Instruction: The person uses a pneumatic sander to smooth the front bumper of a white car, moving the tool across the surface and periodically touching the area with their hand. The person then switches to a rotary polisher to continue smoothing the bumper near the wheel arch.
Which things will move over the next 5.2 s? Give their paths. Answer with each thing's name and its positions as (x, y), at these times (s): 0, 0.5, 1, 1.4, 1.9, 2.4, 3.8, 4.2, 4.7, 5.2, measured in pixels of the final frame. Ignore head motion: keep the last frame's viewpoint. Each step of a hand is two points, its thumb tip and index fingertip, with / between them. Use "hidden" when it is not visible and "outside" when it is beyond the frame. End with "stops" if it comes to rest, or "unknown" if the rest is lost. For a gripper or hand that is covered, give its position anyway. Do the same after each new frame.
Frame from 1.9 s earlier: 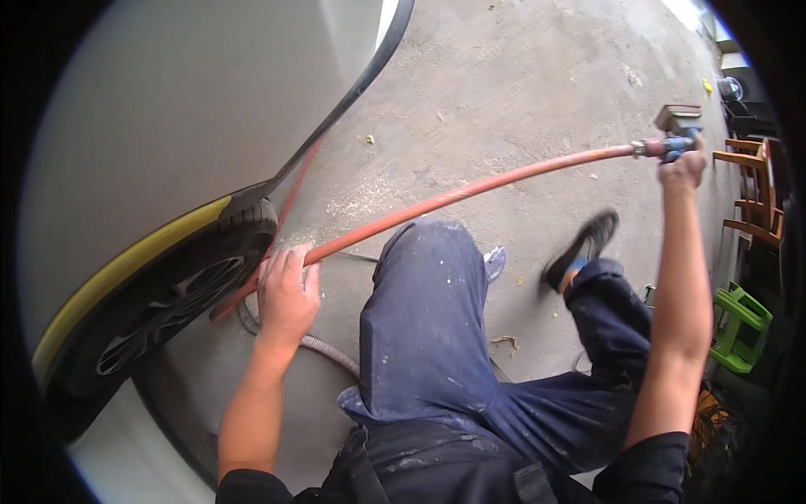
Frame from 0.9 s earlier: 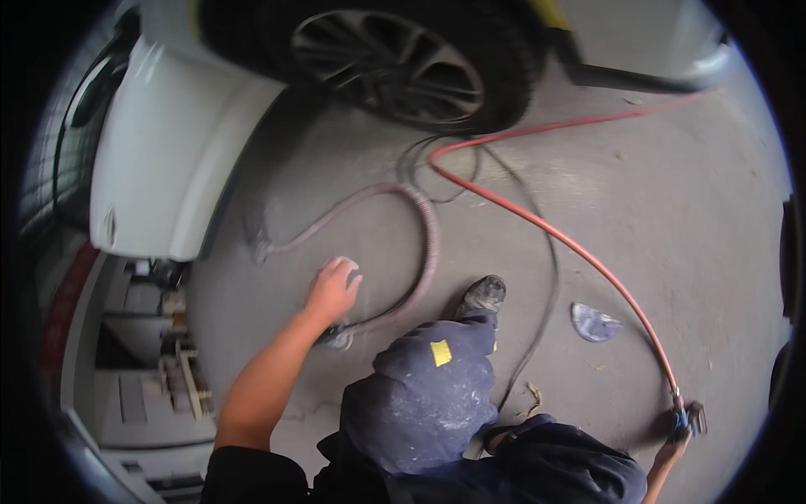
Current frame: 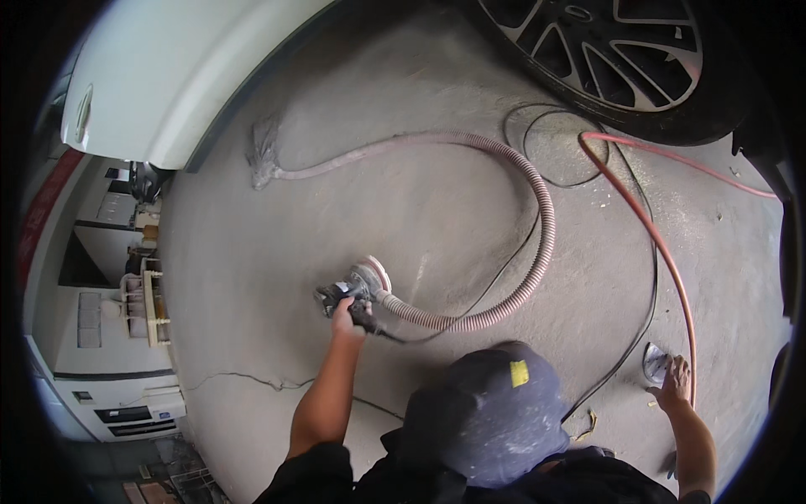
black rotary polisher with dust hose: (353, 291) (478, 258) (528, 234) hidden hidden (718, 364) (679, 462) (672, 475) (717, 442) hidden
purple perforated sanding disc: (656, 364) (655, 350) (696, 225) hidden hidden hidden hidden hidden (654, 261) hidden
left hand: (350, 295)/(355, 292) (448, 281)/(466, 283) (458, 247)/(511, 251) (442, 403)/(605, 235) (566, 402)/(670, 284) (514, 285)/(606, 301) (603, 318)/(670, 317) (604, 330)/(672, 323) (568, 346)/(647, 331) unknown
right hand: (651, 393)/(670, 359) (649, 372)/(663, 356) (723, 267)/(765, 238) unknown

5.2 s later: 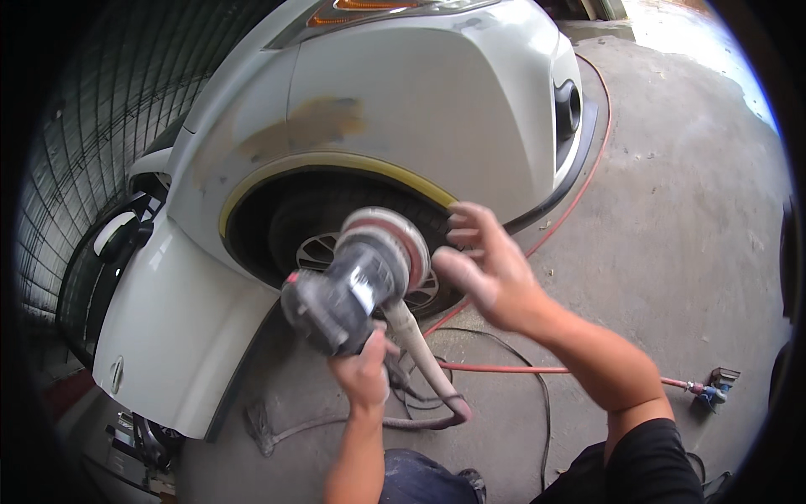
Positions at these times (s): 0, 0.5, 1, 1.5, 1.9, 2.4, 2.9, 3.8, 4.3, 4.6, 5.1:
black rotary polisher with dust hose: (353, 283) (542, 151) (485, 183) (477, 162) (469, 159) (468, 163) (483, 167) (487, 172) (490, 168) (490, 173) (479, 168)
purple perforated sanding disc: (388, 233) (492, 116) (451, 145) (435, 126) (427, 128) (425, 133) (438, 136) (443, 139) (443, 137) (445, 140) (434, 137)
left hand: (377, 331)/(376, 317) (565, 227)/(541, 189) (531, 239)/(515, 201) (525, 238)/(511, 192) (516, 233)/(493, 179) (526, 225)/(499, 181) (534, 239)/(516, 191) (540, 245)/(516, 195) (541, 238)/(521, 196) (540, 244)/(526, 202) (533, 239)/(518, 193)
right hand: (427, 267)/(457, 204) (539, 182)/(586, 136) (483, 234)/(517, 169) (446, 228)/(507, 144) (468, 223)/(514, 144) (470, 229)/(485, 129) (458, 230)/(501, 132) (460, 235)/(507, 141) (480, 240)/(505, 133) (475, 242)/(492, 143) (457, 232)/(485, 124)

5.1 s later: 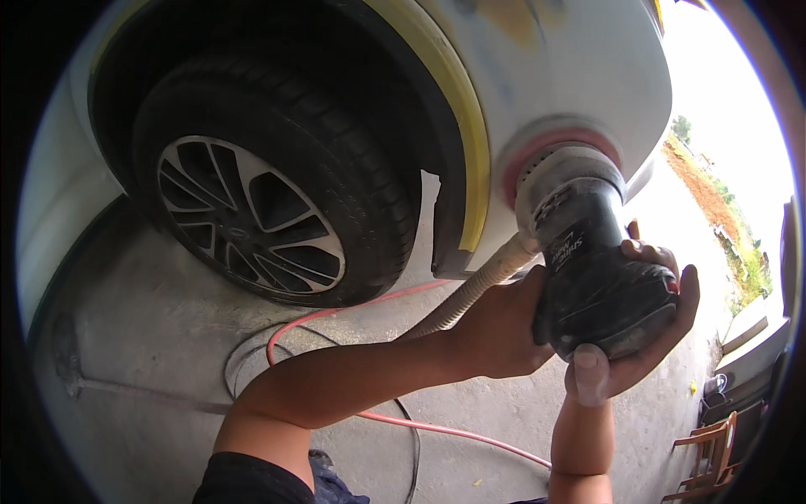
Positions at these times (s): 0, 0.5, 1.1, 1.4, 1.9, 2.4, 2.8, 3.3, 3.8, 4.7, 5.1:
black rotary polisher with dust hose: (587, 243) (586, 247) (586, 246) (577, 266) (558, 277) (529, 284) (521, 285) (545, 279) (535, 282) (522, 282) (519, 282)
purple perforated sanding disc: (552, 147) (554, 159) (554, 160) (554, 197) (547, 213) (530, 214) (520, 214) (539, 213) (529, 216) (515, 220) (515, 235)
left hand: (559, 343)/(569, 283) (556, 343)/(558, 285) (551, 334)/(551, 292) (535, 339)/(536, 311) (521, 340)/(524, 311) (518, 320)/(519, 292) (508, 335)/(511, 300) (515, 342)/(518, 305) (519, 317)/(519, 288) (504, 339)/(505, 304) (523, 351)/(519, 311)
right hand: (570, 346)/(700, 262) (588, 347)/(689, 259) (601, 341)/(678, 263) (593, 324)/(644, 296) (570, 323)/(611, 308) (512, 334)/(591, 319) (511, 332)/(586, 316) (556, 323)/(602, 310) (539, 325)/(594, 312) (533, 320)/(576, 305) (518, 321)/(568, 304)

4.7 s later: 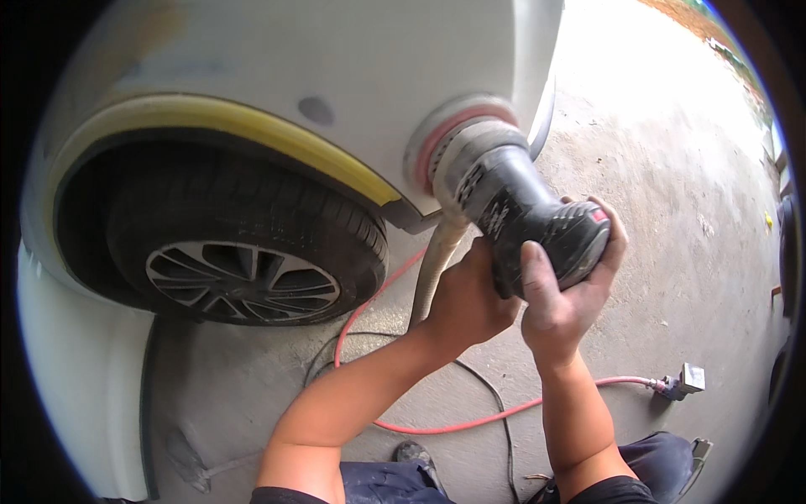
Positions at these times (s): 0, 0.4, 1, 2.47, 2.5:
black rotary polisher with dust hose: (510, 199) (499, 203) (537, 187) (521, 187) (517, 183)
purple perforated sanding disc: (456, 129) (458, 147) (496, 131) (477, 102) (465, 100)
left hand: (528, 276)/(511, 232) (551, 290)/(526, 237) (562, 272)/(550, 216) (547, 248)/(532, 200) (546, 254)/(528, 203)
right hand: (536, 249)/(595, 199) (515, 259)/(581, 203) (559, 223)/(603, 188) (538, 244)/(615, 190) (533, 247)/(616, 185)

